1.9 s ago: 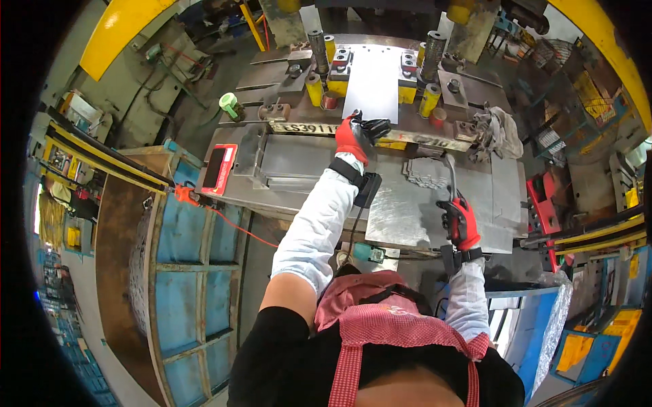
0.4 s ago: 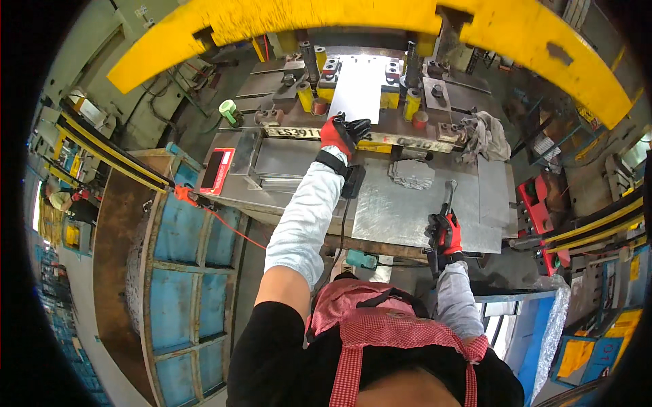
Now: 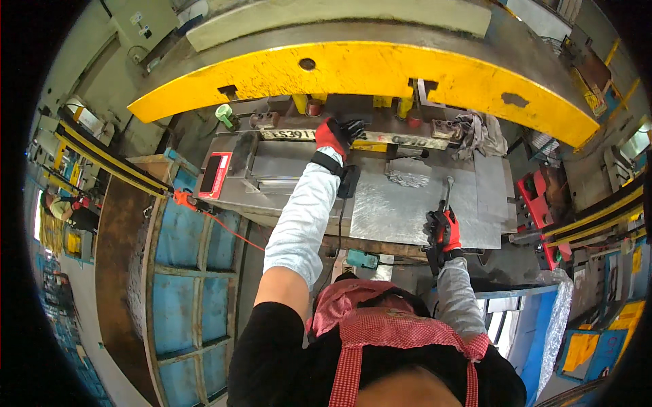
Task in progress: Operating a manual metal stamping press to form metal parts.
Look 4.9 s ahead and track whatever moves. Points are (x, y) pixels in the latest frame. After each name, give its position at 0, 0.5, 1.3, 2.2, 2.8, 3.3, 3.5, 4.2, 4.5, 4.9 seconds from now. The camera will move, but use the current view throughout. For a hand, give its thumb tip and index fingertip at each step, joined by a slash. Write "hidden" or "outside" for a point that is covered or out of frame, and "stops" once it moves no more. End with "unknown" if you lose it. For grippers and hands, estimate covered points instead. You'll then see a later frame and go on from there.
metal pickup tool: (446, 203) (447, 203) (387, 85) (457, 208) (456, 211) (457, 211) (457, 210) (456, 210) (456, 212) (397, 114)
rectangular metal sheet: (348, 106) (352, 91) (350, 93) (352, 77) stops
left hand: (332, 116)/(345, 111) (332, 112)/(347, 112) (333, 122)/(355, 127) (308, 158)/(313, 154) (305, 223)/(301, 208) stops
right hand: (439, 213)/(439, 212) (438, 213)/(437, 210) (394, 119)/(389, 105) (445, 224)/(442, 221) (447, 222)/(447, 221) (447, 223)/(447, 219) (447, 223)/(448, 216) (446, 224)/(447, 217) (443, 228)/(447, 216) (404, 140)/(401, 129)

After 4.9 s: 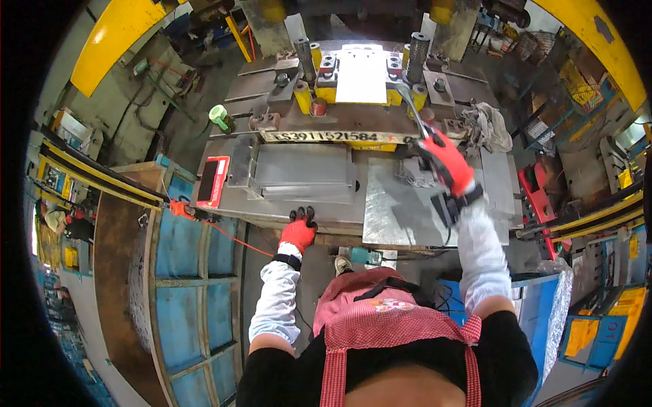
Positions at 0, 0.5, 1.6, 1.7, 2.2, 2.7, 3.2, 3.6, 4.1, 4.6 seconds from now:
metal pickup tool: (416, 115) (410, 84) (376, 200) (380, 195) (390, 83) (404, 81) (455, 195) stops
rectangular metal sheet: (362, 73) (362, 73) (348, 194) (353, 198) (368, 86) (364, 89) (362, 87) (362, 86) (362, 85) (365, 82)
left hand: (316, 226)/(310, 213) (351, 118)/(362, 116) (322, 148)/(329, 143) (314, 143)/(324, 136) (351, 120)/(371, 125) (349, 119)/(367, 120) (348, 115)/(365, 118) (346, 115)/(361, 117) stops
right hand: (424, 143)/(419, 131) (415, 119)/(410, 108) (403, 234)/(396, 198) (403, 227)/(398, 193) (400, 106)/(391, 99) (411, 109)/(403, 101) (453, 206)/(451, 204) stops

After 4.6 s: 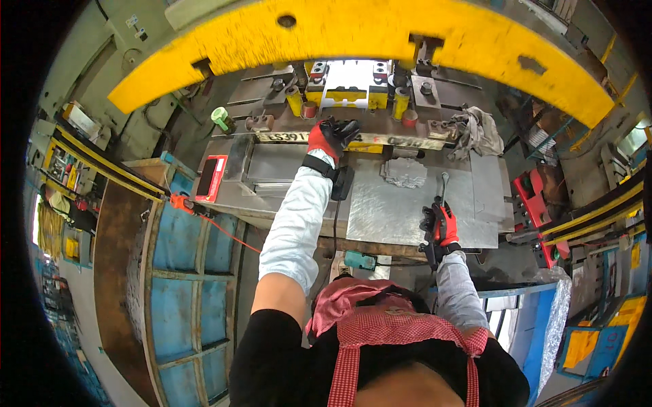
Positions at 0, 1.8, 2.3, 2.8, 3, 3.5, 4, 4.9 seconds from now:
metal pickup tool: (443, 194) (378, 87) (434, 206) (394, 177) (354, 172) (341, 157) (345, 168) (370, 146)
rectangular metal sheet: (346, 86) (333, 98) (268, 220) (119, 262) hidden hidden hidden hidden
rectangular metal sheet: hidden hidden hidden (287, 166) (287, 166) (287, 166) (287, 168) (346, 95)
left hand: (327, 119)/(342, 118) (314, 143)/(325, 138) (245, 269)/(244, 263) (157, 240)/(166, 233) (250, 222)/(261, 218) (283, 178)/(303, 180) (284, 179)/(299, 180) (326, 92)/(335, 92)
right hand: (436, 206)/(435, 200) (387, 118)/(383, 108) (436, 209)/(435, 203) (399, 201)/(396, 190) (366, 190)/(363, 186) (350, 177)/(346, 172) (352, 185)/(349, 186) (378, 174)/(373, 164)

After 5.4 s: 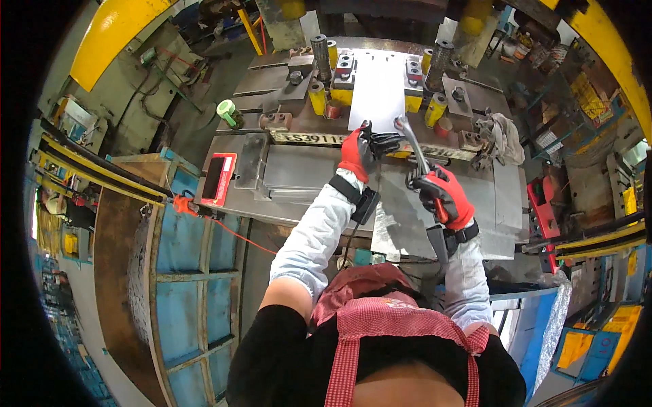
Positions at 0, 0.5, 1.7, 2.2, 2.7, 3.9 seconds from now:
metal pickup tool: (419, 155) (473, 216) (472, 216) (471, 216) (477, 184) (461, 200)
rectangular metal sheet: (378, 95) (375, 94) (375, 96) (375, 94) (379, 92) (380, 78)
left hand: (364, 123)/(384, 128) (360, 118)/(378, 122) (360, 119)/(370, 116) (359, 118)/(371, 118) (360, 118)/(379, 125) (361, 101)/(379, 106)
right hand: (425, 179)/(422, 183) (462, 227)/(462, 229) (463, 229)/(463, 219) (462, 228)/(463, 219) (463, 210)/(468, 191) (457, 222)/(456, 210)

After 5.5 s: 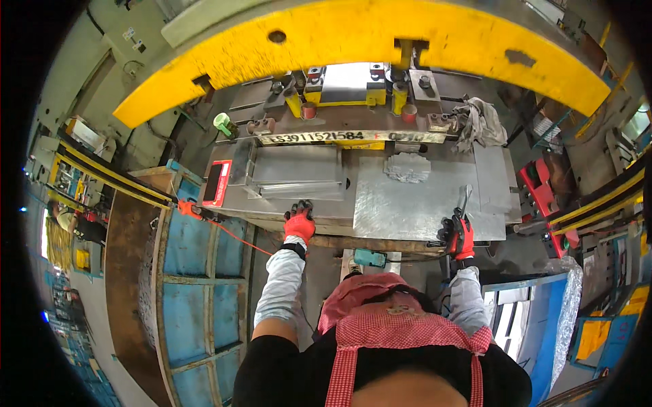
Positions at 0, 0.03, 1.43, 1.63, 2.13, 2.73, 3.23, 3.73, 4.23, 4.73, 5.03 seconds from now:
metal pickup tool: (465, 206) (464, 206) (359, 72) (379, 82) (432, 184) (359, 187) (362, 82) (398, 113) (443, 183) stops
rectangular metal sheet: (345, 81) (345, 81) (345, 81) (345, 79) (318, 86) (339, 182) (344, 88) stops
flat stamped metal part: hidden hidden hidden (352, 61) (406, 165) hidden hidden hidden hidden hidden hidden
left hand: (313, 221)/(310, 208) (313, 222)/(310, 208) (350, 111)/(360, 112) (343, 100)/(356, 98) (289, 111)/(291, 106) (318, 124)/(324, 117) (326, 120)/(347, 121) (329, 114)/(346, 114) (329, 113)/(341, 113) (325, 114)/(333, 112) (323, 114)/(333, 113)
right hand: (457, 218)/(456, 214) (457, 218)/(456, 214) (366, 79)/(361, 83) (389, 113)/(383, 102) (430, 205)/(431, 193) (384, 217)/(379, 183) (379, 100)/(369, 96) (398, 134)/(397, 126) (438, 199)/(439, 189) stops

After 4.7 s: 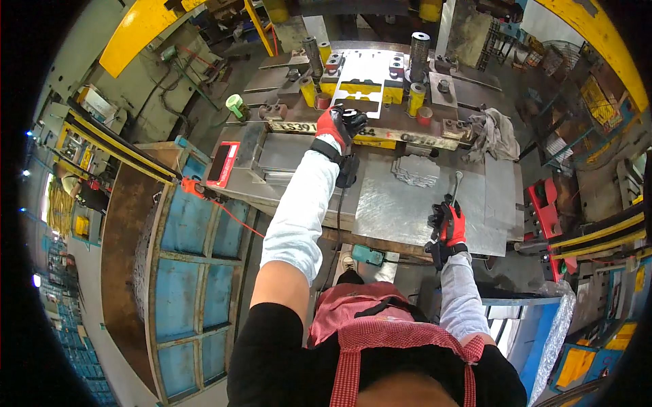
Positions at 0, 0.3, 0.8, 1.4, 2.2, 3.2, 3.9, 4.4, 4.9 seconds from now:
metal pickup tool: (454, 192) (455, 192) (455, 193) (457, 192) (388, 71) (435, 189) (355, 154) (361, 180) (388, 175)
rectangular metal sheet: (361, 83) (360, 82) (361, 82) (364, 80) (364, 80) (171, 231) hidden hidden hidden
rectangular metal sheet: hidden hidden hidden hidden hidden (312, 158) (312, 158) (310, 167) (363, 115)
left hand: (339, 106)/(348, 105) (338, 105)/(347, 106) (338, 105)/(351, 108) (339, 104)/(351, 108) (348, 108)/(364, 113) (178, 265)/(182, 256) (309, 219)/(316, 215) (296, 184)/(307, 184) (329, 115)/(337, 111)
right hand: (447, 205)/(448, 197) (447, 205)/(448, 196) (447, 205)/(448, 197) (447, 205)/(448, 197) (383, 85)/(380, 84) (432, 207)/(431, 201) (360, 170)/(359, 166) (369, 203)/(370, 191) (388, 213)/(388, 185)

